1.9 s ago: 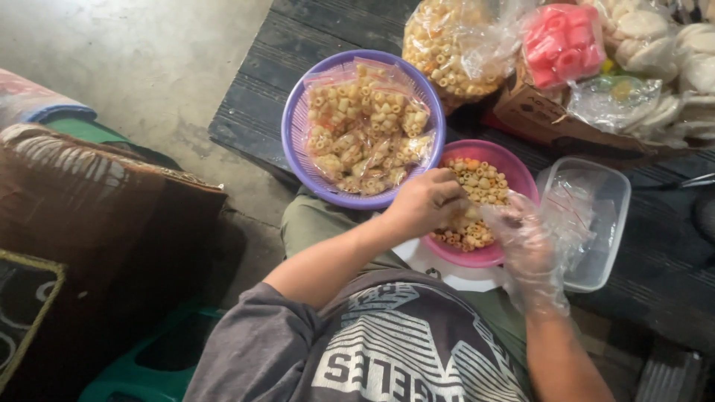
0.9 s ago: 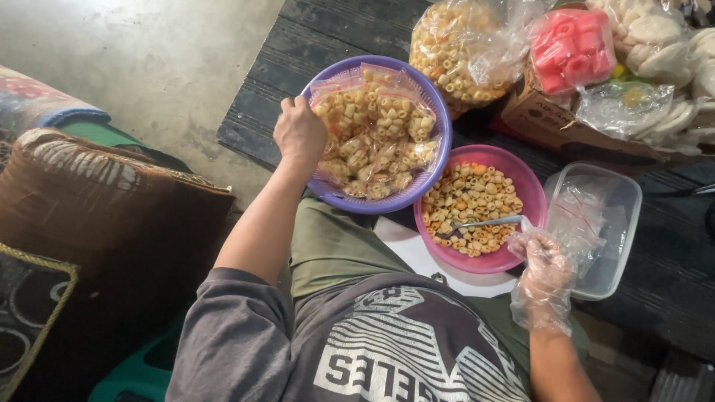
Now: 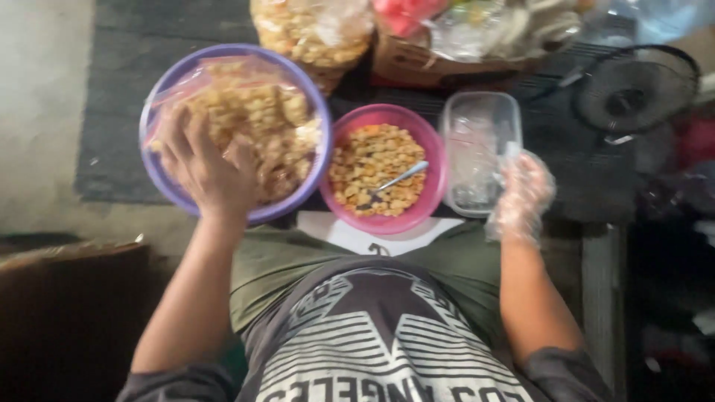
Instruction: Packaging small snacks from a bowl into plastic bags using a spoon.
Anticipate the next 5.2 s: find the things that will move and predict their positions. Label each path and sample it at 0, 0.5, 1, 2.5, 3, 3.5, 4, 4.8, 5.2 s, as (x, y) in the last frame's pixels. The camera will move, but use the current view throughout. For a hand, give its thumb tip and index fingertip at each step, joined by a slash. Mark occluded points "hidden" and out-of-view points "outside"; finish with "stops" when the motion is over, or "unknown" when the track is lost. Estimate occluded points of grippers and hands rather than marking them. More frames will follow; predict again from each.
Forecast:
small zip bag packed with snacks: (170, 123) (190, 129) stops
small clear zip bag: hidden hidden hidden (418, 180) (407, 195) (404, 200) (401, 205) (397, 204) (403, 206)
left hand: (241, 139)/(205, 112) (388, 208)/(389, 193) (390, 207)/(389, 196) (410, 195)/(410, 181) (397, 204)/(396, 188) (404, 205)/(400, 199) (404, 208)/(401, 197) (404, 212)/(398, 197) (394, 208)/(399, 198)
right hand: (505, 163)/(518, 155) (468, 164)/(477, 148) (447, 165)/(467, 133) (432, 193)/(435, 171) (419, 194)/(418, 189) (405, 208)/(400, 201) (399, 209)/(395, 198) (393, 209)/(392, 206) (424, 185)/(404, 202)

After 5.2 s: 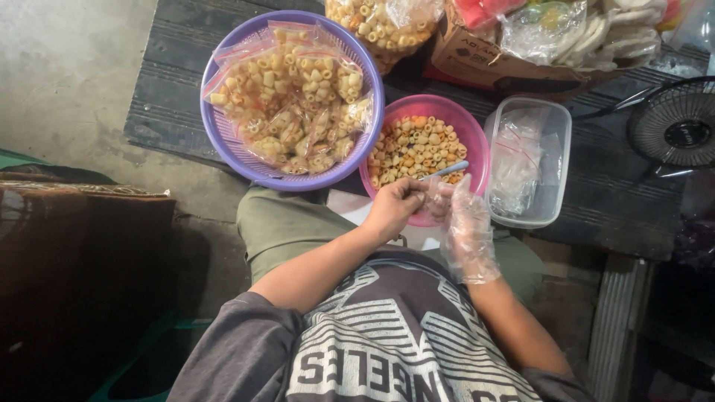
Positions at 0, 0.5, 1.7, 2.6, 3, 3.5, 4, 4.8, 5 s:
small clear zip bag: (432, 195) (432, 193) (431, 194) (432, 197) (428, 199) (419, 198) (417, 201) (421, 198) (425, 195)
left hand: (421, 197)/(428, 188) (428, 194)/(431, 193) (428, 196)/(432, 198) (424, 200)/(426, 199) (424, 203)/(420, 202) (417, 194)/(414, 202) (421, 199)/(420, 202) (414, 205)/(405, 197) (403, 196)/(399, 196)
right hand: (460, 176)/(436, 190) (433, 189)/(432, 197) (429, 191)/(427, 196) (428, 193)/(425, 204) (417, 188)/(413, 189) (417, 208)/(419, 191) (410, 207)/(413, 195) (425, 199)/(425, 193) (447, 192)/(446, 185)

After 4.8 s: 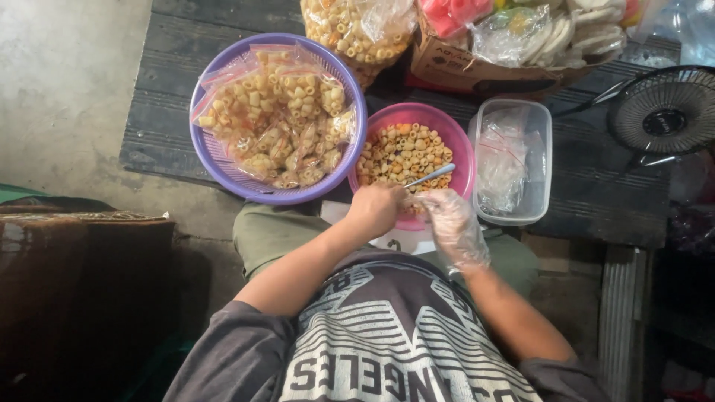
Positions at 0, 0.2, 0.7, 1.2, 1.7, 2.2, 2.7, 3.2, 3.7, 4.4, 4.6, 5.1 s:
metal spoon: (425, 179) (425, 179) (425, 179) (425, 179) (425, 179) (415, 186) (418, 185) hidden hidden (424, 176) (416, 176) (439, 173)
small clear zip bag: (411, 202) (415, 200) (416, 204) (418, 204) (406, 197) (382, 196) (384, 197) (382, 195) (380, 196) (362, 201) (361, 199) (374, 197)
left hand: (405, 210)/(396, 202) (394, 202)/(391, 202) (413, 214)/(411, 197) (420, 207)/(422, 193) (416, 211)/(406, 188) (404, 211)/(384, 184) (403, 210)/(387, 184) (401, 207)/(386, 183) (401, 207)/(384, 184) (387, 209)/(370, 186) (387, 208)/(370, 186) (391, 207)/(374, 182)
right hand: (415, 203)/(415, 198) (436, 195)/(434, 188) (411, 205)/(410, 203) (408, 228)/(411, 215) (415, 227)/(403, 206) (430, 167)/(433, 175) (430, 179)/(430, 176) (414, 176)/(413, 175) (399, 176)/(407, 174) (428, 171)/(429, 174) (426, 168)/(420, 178) (479, 158)/(462, 168)

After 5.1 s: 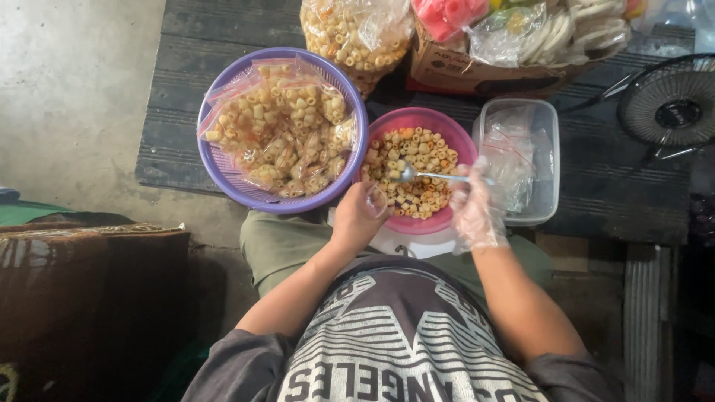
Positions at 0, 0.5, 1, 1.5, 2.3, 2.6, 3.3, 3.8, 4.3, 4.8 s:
metal spoon: (436, 175) (455, 190) (462, 179) (443, 161) (422, 168) (449, 162) (477, 157) (434, 176) (440, 165) (423, 161)
small clear zip bag: (375, 201) (405, 194) (379, 186) (373, 201) (375, 197) (391, 187) (390, 193) (375, 198) (377, 201) (379, 203)
left hand: (393, 210)/(374, 186) (415, 205)/(406, 177) (404, 197)/(385, 175) (396, 210)/(379, 189) (398, 205)/(379, 184) (404, 194)/(386, 172) (413, 201)/(395, 179) (398, 206)/(380, 187) (399, 209)/(382, 190) (402, 212)/(385, 189)
right hand: (478, 158)/(462, 169) (486, 178)/(482, 184) (488, 186)/(484, 186) (460, 163)/(462, 168) (455, 153)/(445, 165) (489, 162)/(480, 158) (498, 163)/(498, 158) (435, 190)/(437, 188) (456, 164)/(460, 166) (444, 151)/(440, 155)

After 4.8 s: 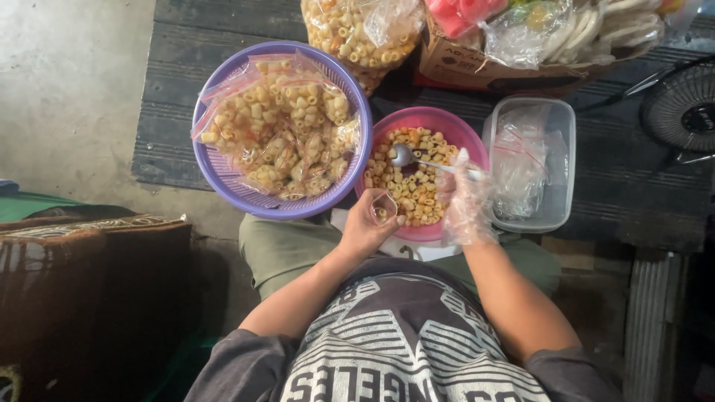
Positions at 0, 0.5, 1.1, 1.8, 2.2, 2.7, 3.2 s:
metal spoon: (430, 164) (418, 171) (476, 175) (487, 163) (459, 169) (436, 179) (430, 175)
small clear zip bag: (383, 209) (382, 209) (406, 186) (397, 200) (385, 200) (381, 202) (370, 205)
left hand: (406, 220)/(390, 195) (404, 220)/(388, 195) (415, 203)/(402, 172) (417, 210)/(399, 181) (409, 209)/(391, 184) (402, 210)/(386, 188) (392, 210)/(378, 188)
right hand: (453, 155)/(448, 158) (445, 164)/(442, 169) (540, 158)/(524, 163) (508, 174)/(511, 172) (483, 166)/(484, 168) (453, 175)/(460, 173) (454, 160)/(449, 169)

